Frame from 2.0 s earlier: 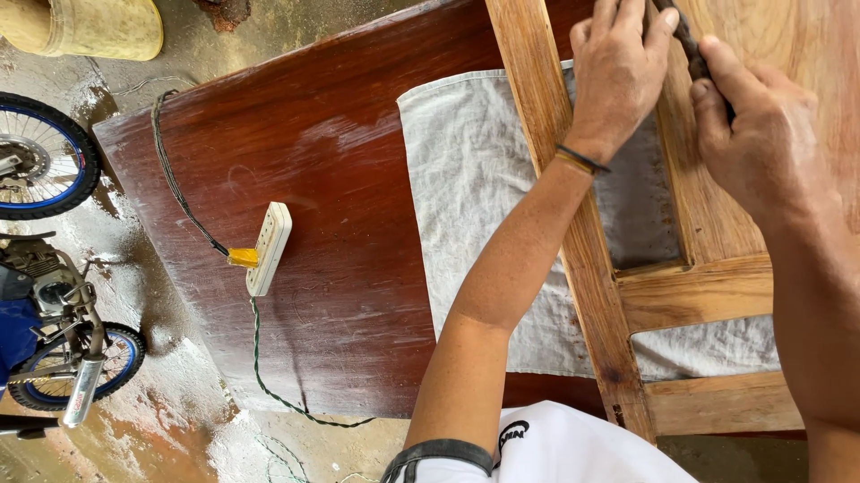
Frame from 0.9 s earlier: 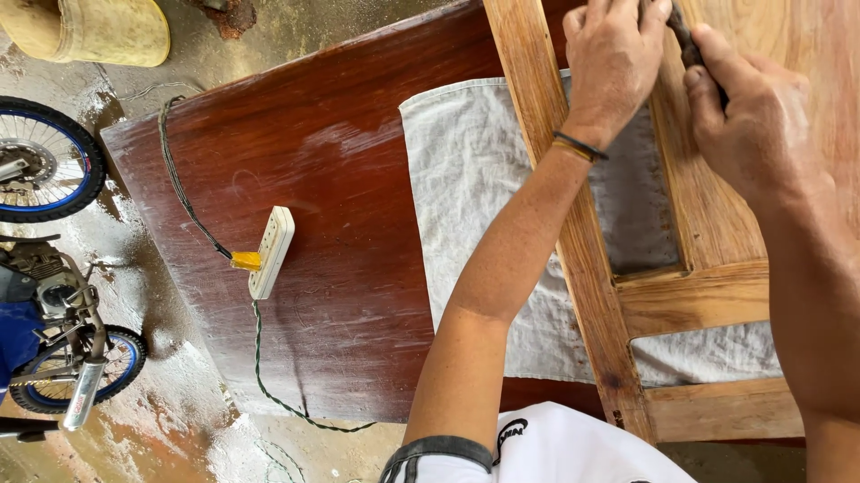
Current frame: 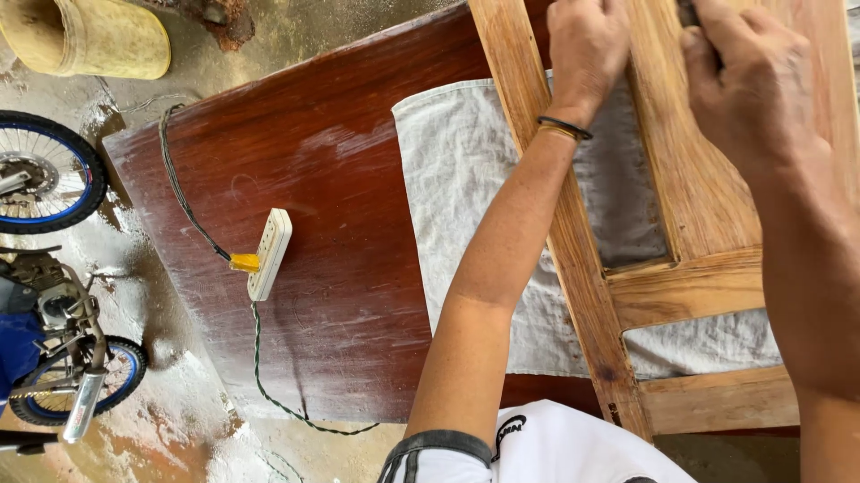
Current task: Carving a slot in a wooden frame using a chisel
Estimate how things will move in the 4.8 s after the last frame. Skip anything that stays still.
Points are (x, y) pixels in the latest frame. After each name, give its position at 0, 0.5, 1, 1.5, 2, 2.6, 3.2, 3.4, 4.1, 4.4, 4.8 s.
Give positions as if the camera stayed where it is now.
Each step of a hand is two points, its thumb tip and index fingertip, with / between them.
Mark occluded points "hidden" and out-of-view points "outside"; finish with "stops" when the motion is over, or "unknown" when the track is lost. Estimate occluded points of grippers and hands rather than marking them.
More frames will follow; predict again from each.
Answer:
dark metal wood chisel: (688, 13) (678, 78) (656, 40) (653, 25) (712, 42) (678, 148) (667, 122) (666, 118) (665, 113) (673, 111) (670, 104)
left hand: (621, 2)/(618, 17) (628, 30)/outside unknown
right hand: (693, 36)/(692, 17) (692, 119)/(698, 73) (664, 66)/(668, 19) (661, 51)/(661, 5) (708, 68)/(710, 45) (689, 190)/(698, 152) (677, 162)/(690, 120) (671, 158)/(685, 114) (674, 147)/(688, 103) stops

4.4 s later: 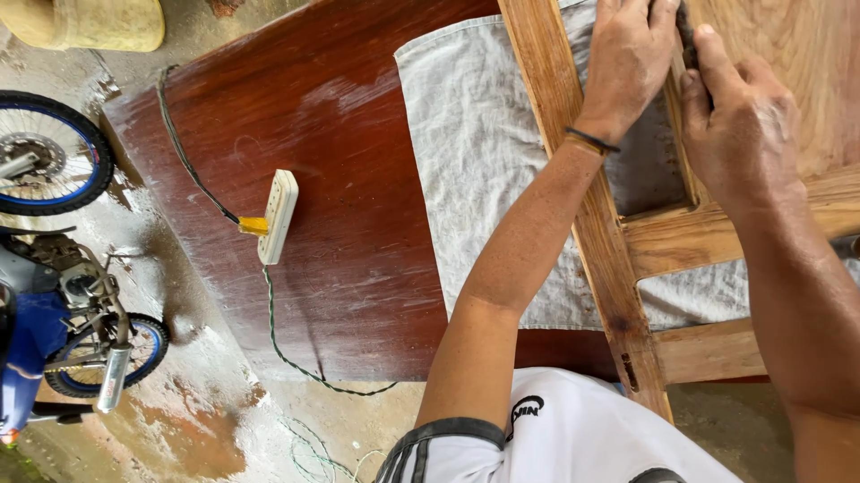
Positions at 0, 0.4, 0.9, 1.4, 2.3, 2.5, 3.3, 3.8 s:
dark metal wood chisel: (687, 38) (684, 29) (741, 7) (701, 109) (703, 99) (698, 92) (699, 90) (757, 73)
left hand: outside/(657, 12) outside (650, 14)/outside (688, 89)/(659, 49) (681, 64)/(651, 26) (685, 67)/(655, 29) (686, 54)/(654, 17) (670, 83)/(660, 42)
right hand: (688, 74)/(703, 26) (690, 75)/(707, 26) (741, 60)/(757, 4) (705, 155)/(712, 114) (708, 135)/(717, 93) (712, 138)/(721, 96) (714, 125)/(722, 83) (762, 117)/(782, 68)

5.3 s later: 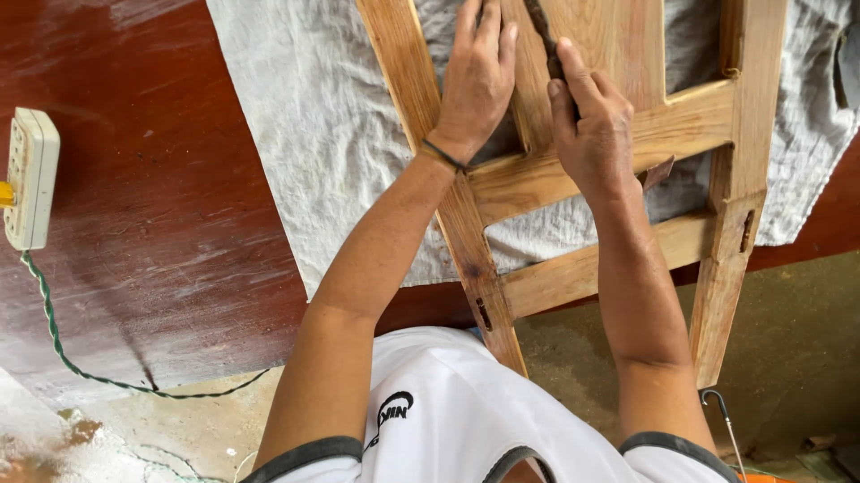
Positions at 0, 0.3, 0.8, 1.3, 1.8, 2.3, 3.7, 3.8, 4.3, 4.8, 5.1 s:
dark metal wood chisel: (548, 44) (584, 138) (558, 210) (559, 205) (558, 198) (582, 170) (560, 201) (561, 200) (556, 185) (549, 149) (636, 146)
left hand: (516, 42)/(497, 6) (535, 170)/(526, 133) (533, 200)/(526, 162) (551, 201)/(532, 155) (555, 198)/(529, 147) (549, 188)/(520, 138) (558, 204)/(531, 157) (558, 204)/(531, 155) (557, 195)/(524, 140) (555, 165)/(519, 110) (546, 160)/(516, 87)
right hand: (557, 96)/(563, 56) (584, 184)/(594, 150) (568, 250)/(572, 220) (569, 242)/(572, 214) (569, 234)/(575, 207) (584, 215)/(597, 184) (572, 239)/(577, 213) (571, 238)/(576, 212) (564, 223)/(569, 194) (562, 191)/(573, 159) (625, 195)/(653, 167)

